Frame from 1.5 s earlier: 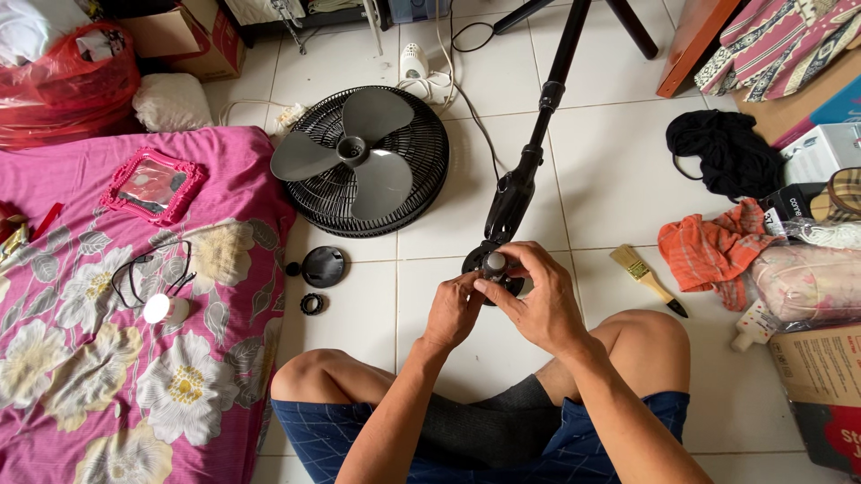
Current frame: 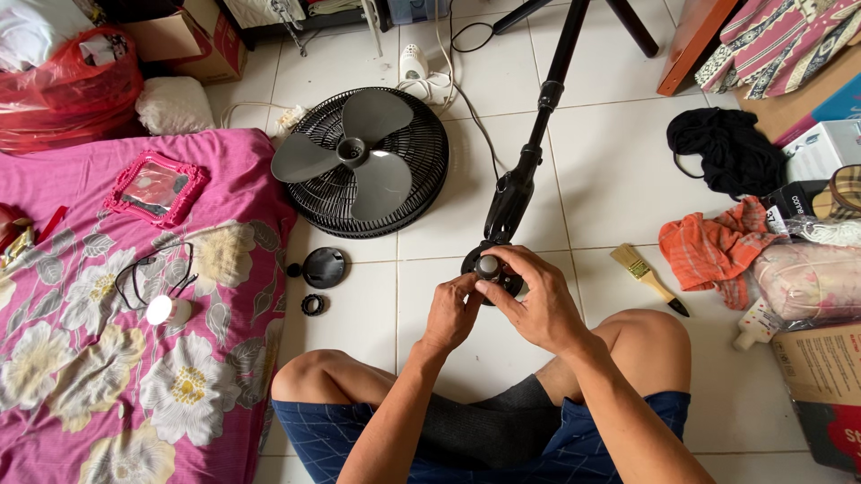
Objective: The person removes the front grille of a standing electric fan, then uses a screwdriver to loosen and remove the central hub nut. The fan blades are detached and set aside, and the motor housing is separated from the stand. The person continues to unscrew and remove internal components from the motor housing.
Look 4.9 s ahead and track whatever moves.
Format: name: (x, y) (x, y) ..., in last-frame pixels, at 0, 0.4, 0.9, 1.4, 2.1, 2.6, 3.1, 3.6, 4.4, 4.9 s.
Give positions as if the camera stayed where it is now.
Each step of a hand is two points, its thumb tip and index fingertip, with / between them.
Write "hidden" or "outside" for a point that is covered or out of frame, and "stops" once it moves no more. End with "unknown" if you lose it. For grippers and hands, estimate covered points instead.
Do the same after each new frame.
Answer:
screwdriver with black and grey handle: (487, 268) (505, 261) (518, 259) (517, 260) (512, 270) (505, 270) (504, 264) (511, 266) stops
left hand: (484, 287)/(485, 284) (500, 281)/(497, 282) (511, 276)/(511, 270) (510, 277)/(507, 278) stops
right hand: (479, 288)/(487, 255) (495, 276)/(502, 249) (506, 270)/(516, 245) (506, 272)/(513, 245) (498, 282)/(514, 258) (502, 284)/(513, 258) (499, 286)/(516, 249) (502, 278)/(511, 244) stops

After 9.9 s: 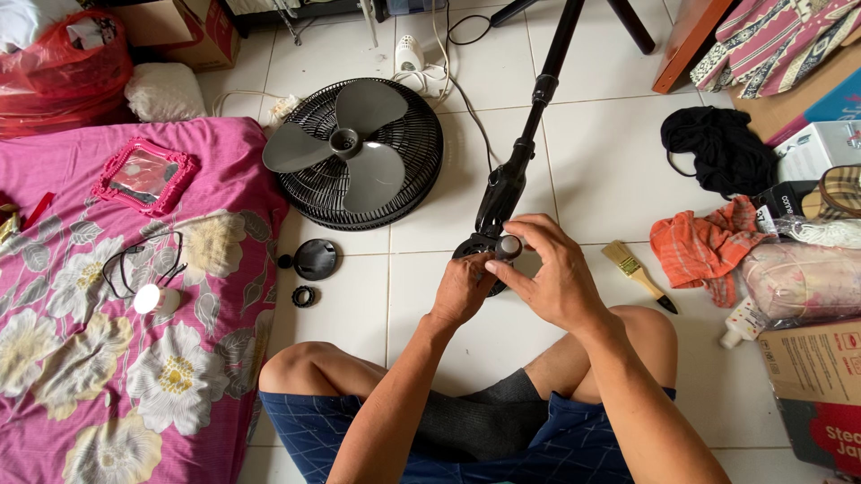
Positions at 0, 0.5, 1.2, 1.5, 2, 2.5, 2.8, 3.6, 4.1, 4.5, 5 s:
screwdriver with black and grey handle: (507, 247) (509, 247) (503, 245) (506, 246) (502, 249) (511, 252) (510, 252) (545, 251) (544, 254) stops
left hand: (503, 266)/(502, 263) (502, 266)/(505, 254) (499, 267)/(501, 258) (500, 267)/(501, 259) (500, 269)/(499, 263) (502, 270)/(501, 261) (494, 286)/(460, 242) (495, 290)/(467, 239) (494, 304)/(473, 238) (490, 303)/(474, 238) (482, 303)/(477, 235)
right hand: (498, 262)/(506, 227) (498, 262)/(503, 229) (493, 264)/(497, 229) (493, 260)/(499, 226) (492, 264)/(500, 227) (494, 264)/(504, 232) (500, 266)/(503, 235) (542, 258)/(550, 230) (539, 260)/(546, 231) stops

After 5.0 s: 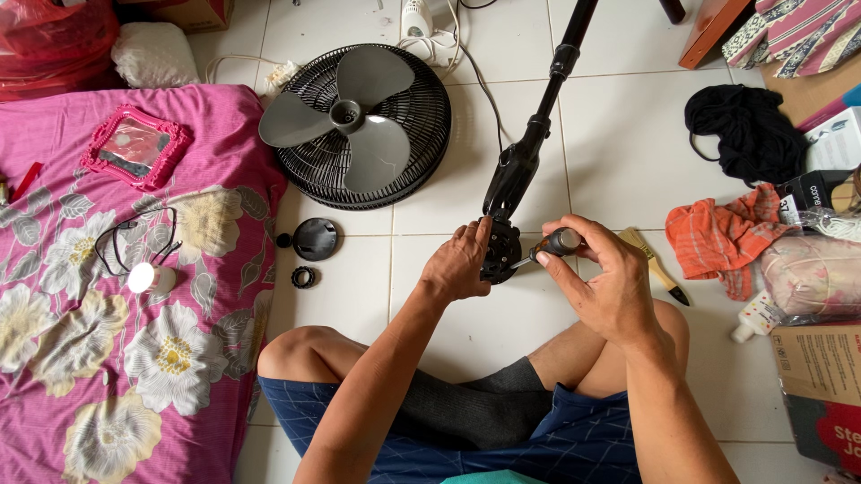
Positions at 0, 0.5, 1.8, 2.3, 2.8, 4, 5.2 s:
screwdriver with black and grey handle: (549, 247) (551, 248) (557, 251) (558, 250) (548, 241) (526, 224) (504, 202)
left hand: (484, 288)/(481, 216) (483, 288)/(484, 214) (501, 285)/(489, 270) (499, 288)/(490, 273) (500, 275)/(479, 238) (504, 274)/(491, 236) (512, 273)/(477, 214)
right hand: (542, 254)/(552, 221) (546, 254)/(556, 221) (554, 260)/(563, 228) (555, 257)/(564, 226) (542, 248)/(554, 217) (516, 231)/(524, 201) (490, 210)/(494, 190)

